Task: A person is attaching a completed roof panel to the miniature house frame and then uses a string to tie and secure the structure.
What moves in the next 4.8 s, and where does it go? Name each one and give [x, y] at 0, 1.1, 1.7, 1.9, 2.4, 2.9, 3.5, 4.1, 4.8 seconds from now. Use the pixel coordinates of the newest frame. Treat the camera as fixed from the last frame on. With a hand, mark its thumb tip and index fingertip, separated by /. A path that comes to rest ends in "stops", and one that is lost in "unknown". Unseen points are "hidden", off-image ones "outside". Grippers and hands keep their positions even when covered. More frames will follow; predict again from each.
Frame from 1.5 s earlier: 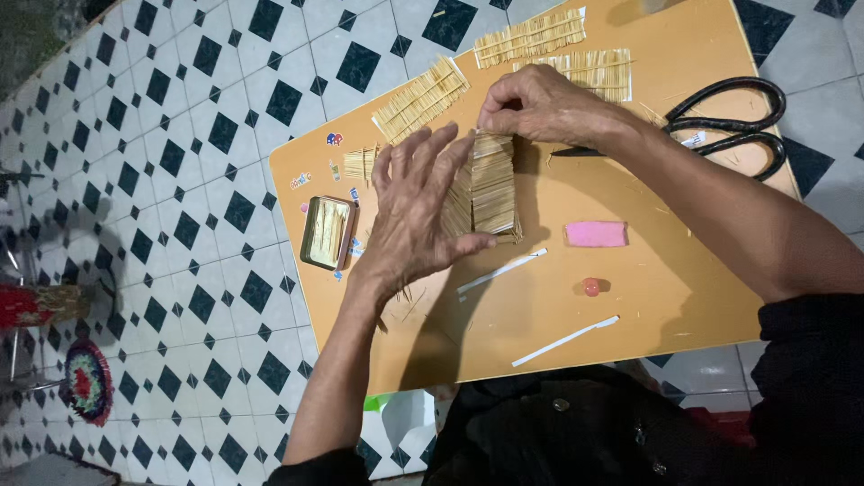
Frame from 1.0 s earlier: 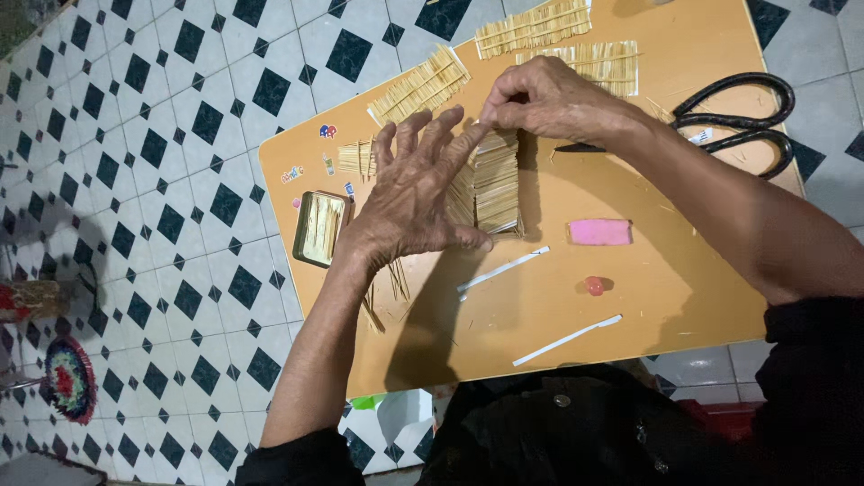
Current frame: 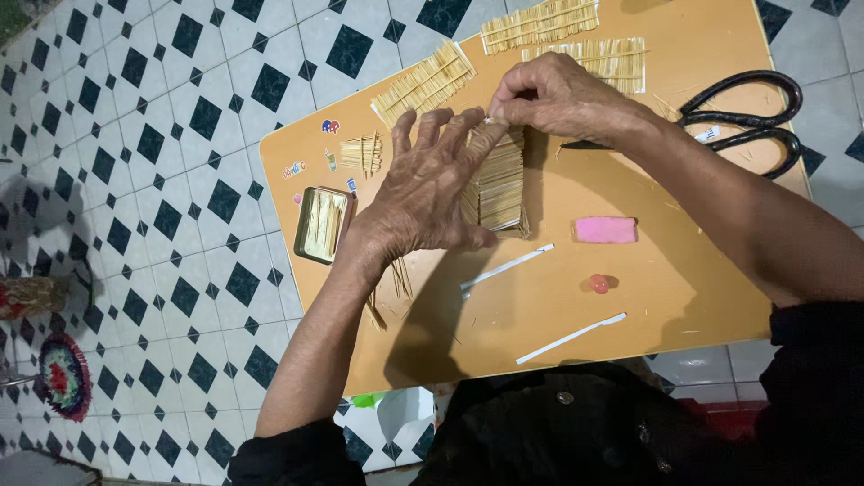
left hand: [492, 248]/[504, 118] [481, 245]/[496, 122] [483, 243]/[494, 126] [481, 244]/[492, 126] [478, 244]/[498, 123] [483, 251]/[493, 122] [486, 255]/[487, 122] [481, 266]/[491, 120] [489, 262]/[490, 125]
right hand: [495, 113]/[500, 121] [503, 113]/[499, 116] [504, 98]/[495, 104] [538, 117]/[536, 107] [524, 167]/[525, 148] [523, 166]/[530, 148] [518, 166]/[528, 153] [514, 167]/[521, 158] [512, 167]/[519, 156]

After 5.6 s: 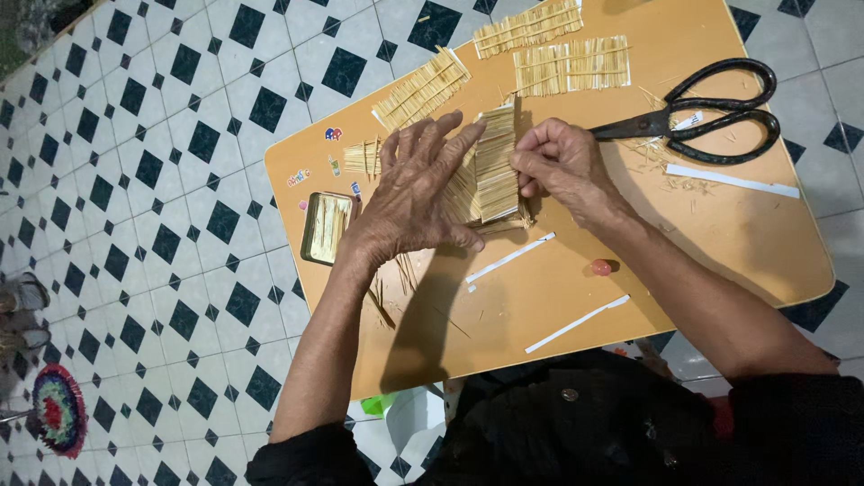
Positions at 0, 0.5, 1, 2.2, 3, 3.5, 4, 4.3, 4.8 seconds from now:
left hand: [486, 259]/[481, 124] [468, 280]/[446, 133] [444, 350]/[407, 312] [362, 354]/[355, 342] [408, 422]/[459, 372] [424, 406]/[442, 379] [402, 353]/[408, 346] [409, 345]/[413, 336] [395, 334]/[406, 330]
right hand: [511, 156]/[520, 151] [514, 164]/[524, 160] [563, 185]/[571, 174] [606, 241]/[599, 248] [372, 448]/[381, 326] [528, 214]/[508, 177] [481, 64]/[474, 51] [441, 62]/[420, 34] [432, 88]/[399, 45]

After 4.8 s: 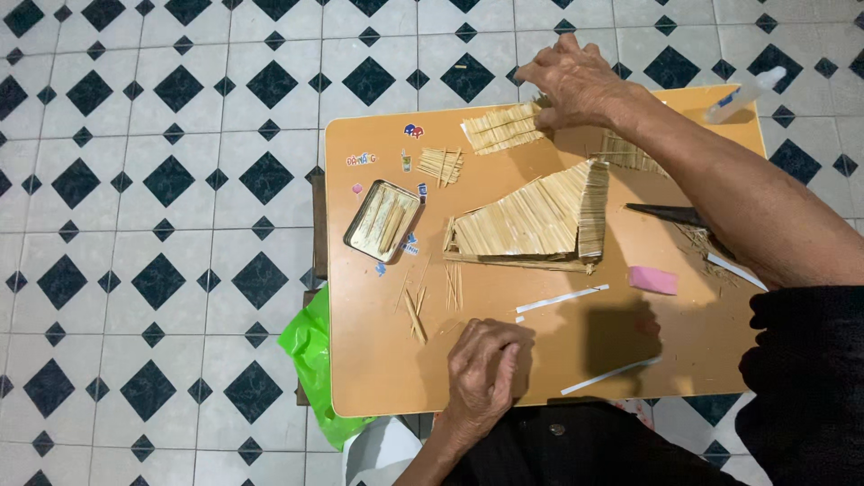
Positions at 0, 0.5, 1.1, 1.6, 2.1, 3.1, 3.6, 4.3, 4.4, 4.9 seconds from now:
left hand: [515, 340]/[524, 339] [507, 349]/[517, 345] [505, 346]/[514, 337] [506, 343]/[512, 337] [465, 318]/[462, 302] [476, 288]/[475, 258] [479, 276]/[476, 254] [470, 259]/[482, 247] [470, 261]/[469, 250] [459, 273]/[464, 252]
right hand: [537, 122]/[518, 75] [535, 130]/[512, 82] [533, 150]/[508, 95] [536, 159]/[505, 92] [532, 154]/[501, 97] [579, 212]/[577, 195] [533, 244]/[526, 219] [508, 221]/[510, 179] [504, 228]/[507, 211] [490, 286]/[477, 244]

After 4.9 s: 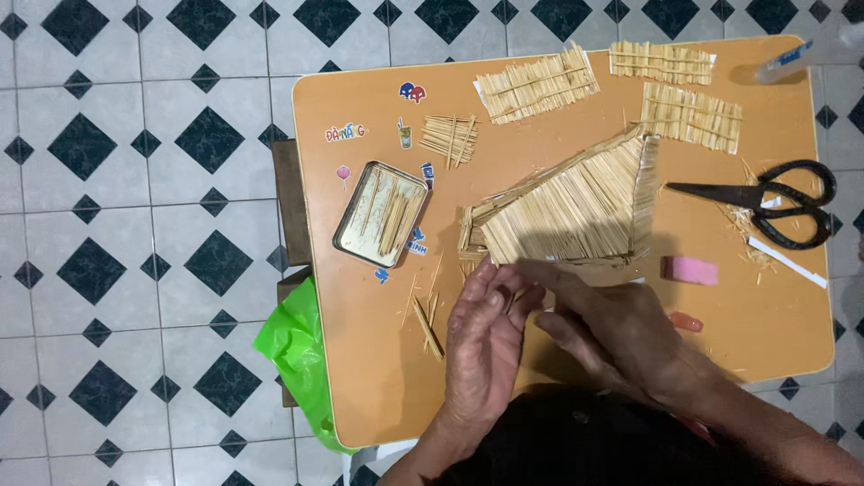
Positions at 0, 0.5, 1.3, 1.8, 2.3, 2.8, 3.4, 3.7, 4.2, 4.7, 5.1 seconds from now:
small slanted stick roof panel: [645, 193] [645, 193] [645, 193] [645, 193] [645, 193] [633, 197] [614, 198] [609, 199] [615, 200] [644, 199] [689, 229]
left hand: [497, 297]/[495, 263] [501, 299]/[504, 267] [518, 293]/[529, 262] [521, 292]/[525, 272] [619, 306]/[591, 217] [583, 272]/[562, 169] [560, 269]/[562, 172] [554, 267]/[553, 172] [550, 274]/[548, 175] [548, 284]/[551, 174] [549, 297]/[568, 175]
right hand: [540, 315]/[522, 262] [535, 327]/[521, 257] [581, 320]/[574, 260] [713, 230]/[697, 196] [661, 264]/[668, 121] [714, 160]/[710, 89] [674, 148]/[661, 88] [679, 141]/[646, 94] [696, 146]/[655, 103] [748, 162]/[691, 156] [809, 221]/[765, 213]

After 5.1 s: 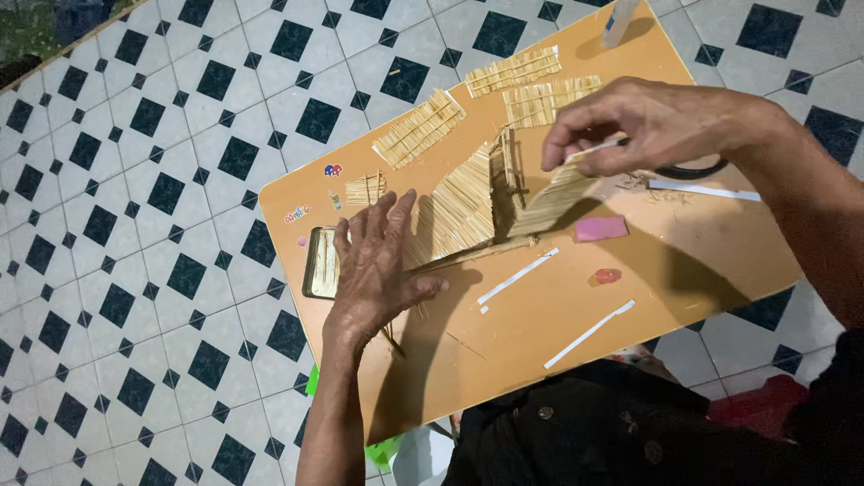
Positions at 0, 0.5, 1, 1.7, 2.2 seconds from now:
small slanted stick roof panel: [553, 198] [596, 253] [541, 300] [465, 319] [457, 317]
left hand: [446, 288]/[411, 197] [497, 335]/[454, 273] [516, 350]/[510, 323] [449, 365]/[444, 352] [445, 367]/[439, 344]
right hand: [579, 169]/[552, 174] [626, 236]/[593, 224] [597, 299]/[567, 261] [586, 357]/[559, 308] [541, 238]/[526, 210]

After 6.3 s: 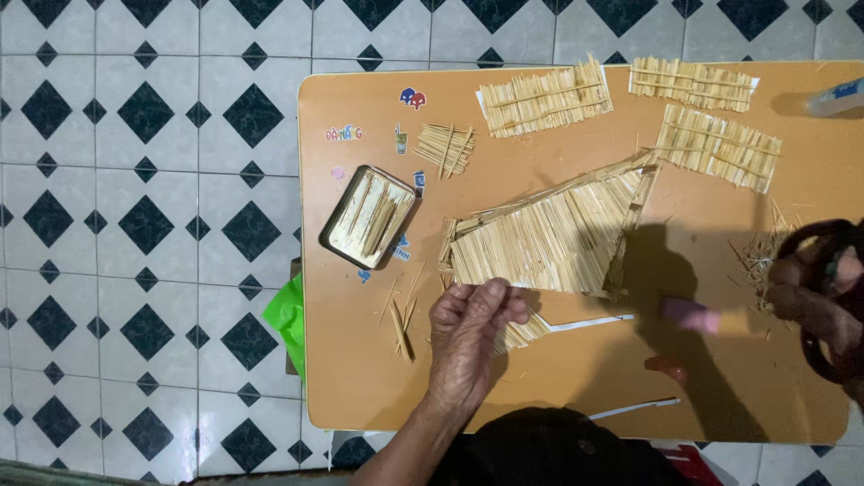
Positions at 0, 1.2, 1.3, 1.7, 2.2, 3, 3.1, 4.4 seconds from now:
large black scissors: [799, 277] [679, 311] [658, 319] [602, 312] [596, 308] [632, 307] [652, 285] [584, 166]
left hand: [499, 286]/[490, 300] [485, 279]/[489, 287] [486, 278]/[487, 290] [484, 283]/[490, 289] [485, 281]/[493, 291] [485, 281]/[488, 295] [485, 283]/[486, 297] [495, 299]/[482, 327]
right hand: [775, 290]/[793, 297] [701, 387]/[691, 324] [680, 388]/[679, 334] [629, 375]/[644, 329] [619, 363]/[641, 320] [655, 372]/[662, 319] [674, 337]/[678, 303] [616, 218]/[633, 159]

